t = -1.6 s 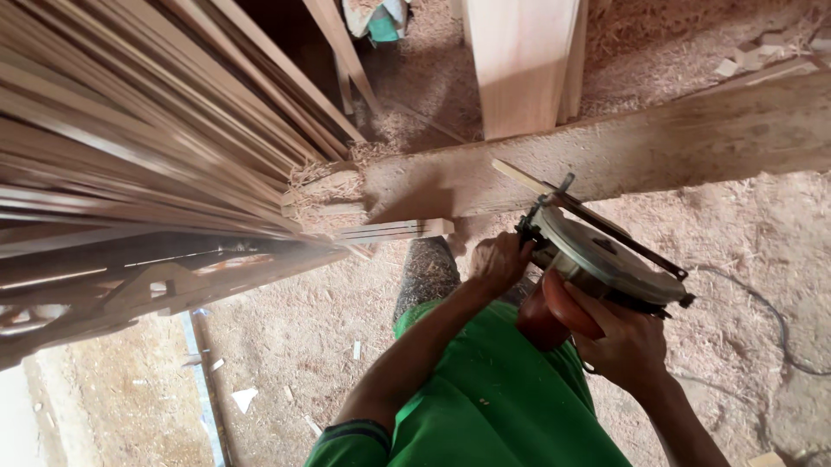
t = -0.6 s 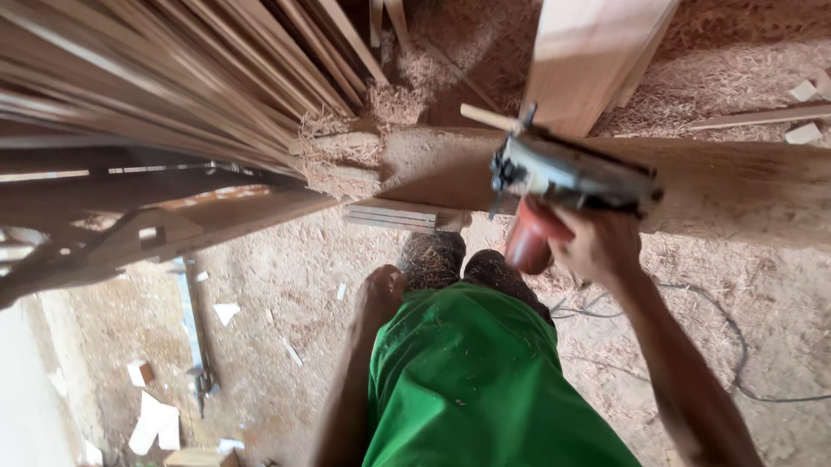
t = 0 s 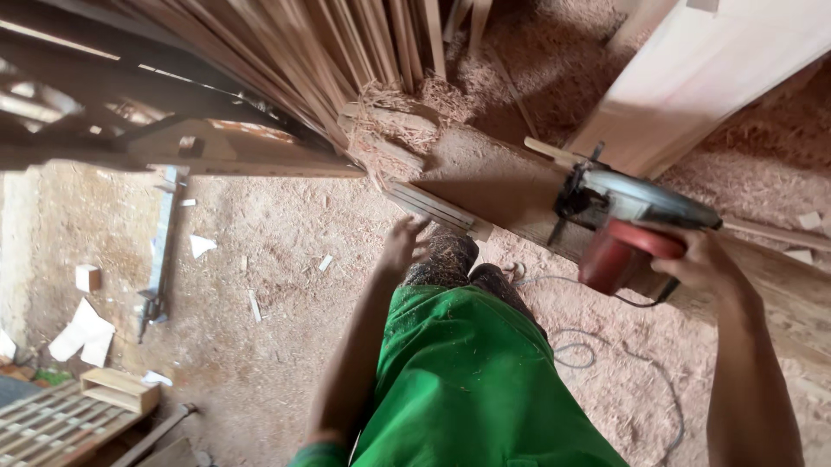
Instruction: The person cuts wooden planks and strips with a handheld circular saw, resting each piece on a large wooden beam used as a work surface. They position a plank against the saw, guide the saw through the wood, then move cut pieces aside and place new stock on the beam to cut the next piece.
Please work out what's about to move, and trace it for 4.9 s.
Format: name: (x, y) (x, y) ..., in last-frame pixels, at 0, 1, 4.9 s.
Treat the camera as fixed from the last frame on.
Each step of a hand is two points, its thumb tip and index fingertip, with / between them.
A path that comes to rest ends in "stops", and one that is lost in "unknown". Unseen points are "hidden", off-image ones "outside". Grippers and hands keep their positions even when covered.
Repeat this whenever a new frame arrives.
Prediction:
short notched wooden plank: (438, 211) (401, 265) (296, 207)
left hand: (426, 216)/(417, 215) (391, 265)/(360, 247) (260, 199)/(236, 202)
right hand: (645, 268)/(633, 220) (520, 437)/(531, 418) unknown

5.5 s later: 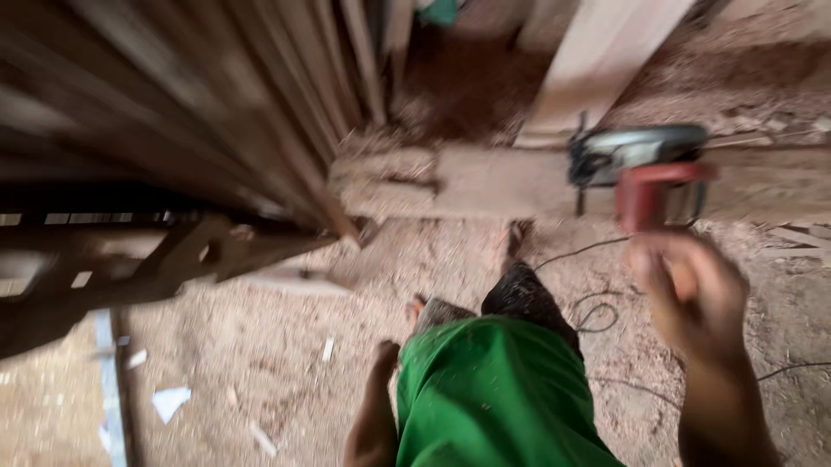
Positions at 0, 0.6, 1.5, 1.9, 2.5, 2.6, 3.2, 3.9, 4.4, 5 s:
short notched wooden plank: (604, 62) (611, 28) (613, 69) (626, 45) (662, 97) (631, 136) (514, 307) (482, 232) (475, 221) (470, 223)
left hand: (404, 334)/(404, 337) (438, 291)/(420, 281) (479, 311)/(460, 307) (482, 271)/(473, 265) (623, 97)/(646, 87) (640, 153)/(667, 140) (464, 278)/(469, 277) (428, 194)/(451, 194) (405, 193)/(418, 199) (423, 251)/(425, 245)
right hand: (641, 263)/(636, 260) outside (637, 60)/(630, 13) (659, 41)/outside (788, 187)/(769, 131) (771, 215)/(749, 161) (606, 342)/(577, 307) (464, 244)/(469, 217) (630, 170)/(641, 150) (654, 193)/(647, 169)

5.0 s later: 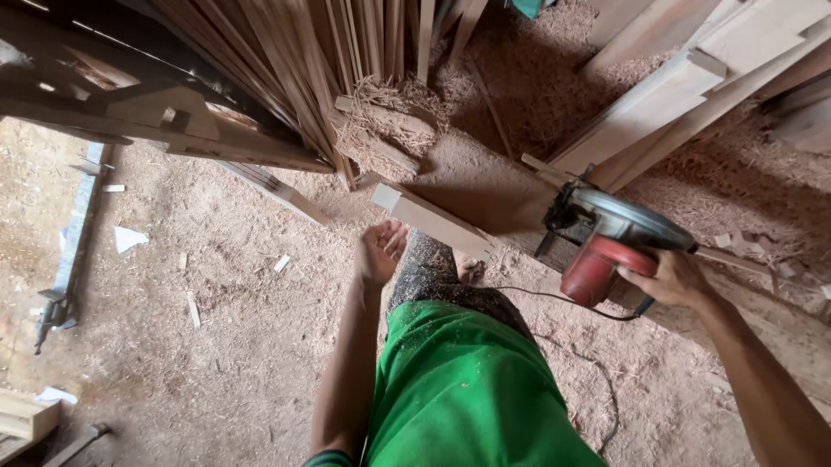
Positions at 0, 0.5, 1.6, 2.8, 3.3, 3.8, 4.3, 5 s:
red and silver circular saw: (613, 241) (576, 315) (520, 301) (441, 277) (416, 269) (389, 257) (459, 274) (511, 314)
left hand: (381, 221)/(391, 216) (438, 270)/(434, 252) (456, 277)/(446, 240) (379, 249)/(381, 223) (358, 237)/(356, 218) (327, 225)/(325, 209) (321, 250)/(332, 238) (453, 284)/(447, 250)
right hand: (613, 273)/(622, 249) (600, 375)/(607, 348) (531, 361)/(531, 336) (437, 331)/(432, 301) (409, 332)/(401, 291) (379, 317)/(372, 277) (455, 364)/(449, 314) (528, 384)/(517, 346)

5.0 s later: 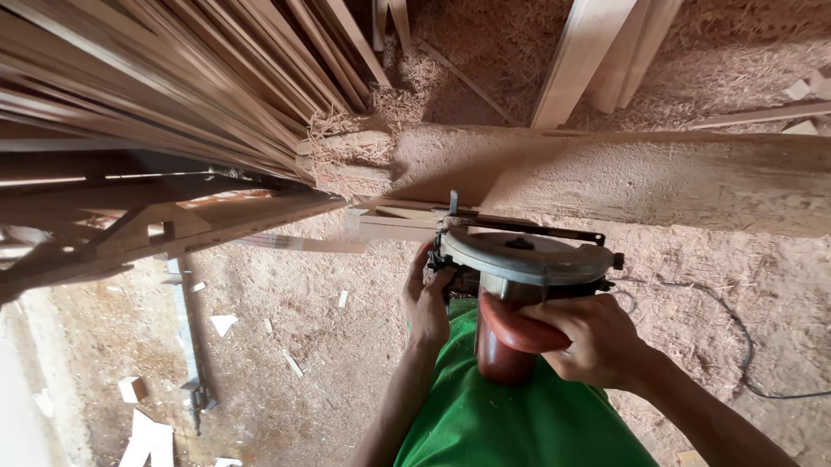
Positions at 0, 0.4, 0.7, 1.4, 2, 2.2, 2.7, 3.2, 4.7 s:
red and silver circular saw: (519, 279) (500, 278) (495, 278) (470, 274) (438, 269) (425, 267) (403, 263) (360, 258) (675, 320)
short notched wooden plank: (400, 224) (400, 224) (400, 224) (400, 224) (400, 224) (400, 224) (400, 224) (400, 224) (429, 250)
left hand: (447, 271)/(433, 241) (430, 273)/(424, 244) (424, 270)/(423, 247) (403, 271)/(395, 248) (375, 269)/(366, 246) (361, 267)/(353, 245) (342, 260)/(337, 241) (302, 257)/(297, 243) (452, 272)/(432, 257)
right hand: (546, 347)/(520, 313) (531, 353)/(503, 315) (524, 358)/(500, 323) (503, 344)/(481, 317) (467, 328)/(449, 308) (451, 327)/(432, 305) (418, 325)/(399, 300) (363, 314)/(345, 290) (652, 358)/(654, 325)

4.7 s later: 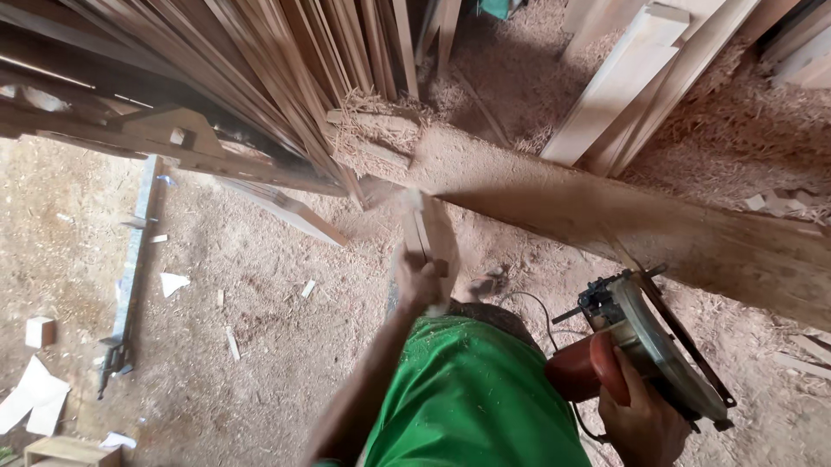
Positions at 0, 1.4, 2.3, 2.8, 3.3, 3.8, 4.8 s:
red and silver circular saw: (636, 350) (637, 337) (505, 245) (488, 238) (455, 229) (422, 215) (385, 214)
short notched wooden plank: (427, 240) (434, 200) (408, 185) stops
left hand: (442, 267)/(425, 250) (419, 195)/(457, 179) (441, 238)/(431, 209) (426, 229)/(421, 206) (395, 217)/(393, 197) (363, 210)/(364, 191) (329, 204)/(329, 191)
right hand: (609, 382)/(617, 350) (603, 373)/(618, 336) (535, 299)/(532, 277) (509, 290)/(510, 269) (459, 274)/(456, 255) (415, 257)/(410, 238) (366, 265)/(358, 227)

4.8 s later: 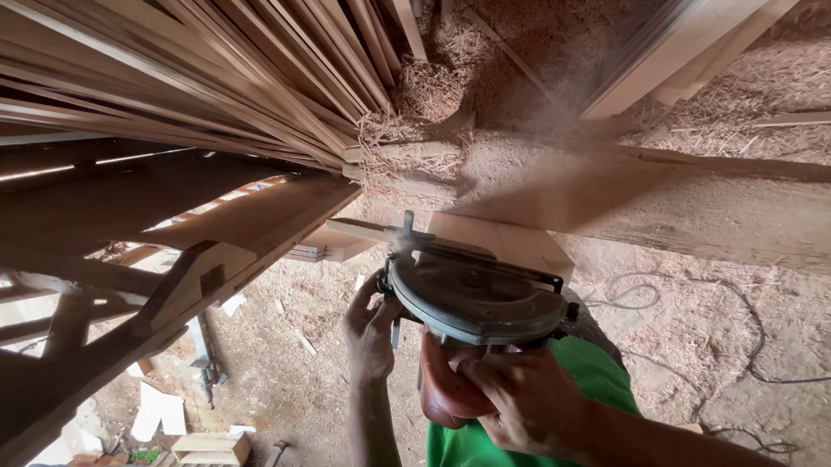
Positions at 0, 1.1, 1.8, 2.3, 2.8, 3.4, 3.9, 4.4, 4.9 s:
red and silver circular saw: (471, 309) (608, 349) (621, 336) (597, 325) (568, 330) (546, 322) (513, 314) (464, 302) (399, 290)
left hand: (397, 296)/(389, 270) (401, 320)/(396, 298) (521, 312)/(495, 273) (503, 317)/(491, 282) (482, 313)/(468, 283) (464, 315)/(448, 282) (434, 309)/(417, 277) (393, 296)/(382, 267) (318, 284)/(320, 260)
right hand: (479, 405)/(460, 366) (596, 425)/(591, 403) (651, 427)/(639, 399) (623, 416)/(614, 386) (598, 428)/(580, 387) (582, 407)/(566, 379) (547, 396)/(528, 368) (488, 385)/(476, 364) (415, 374)/(394, 335)

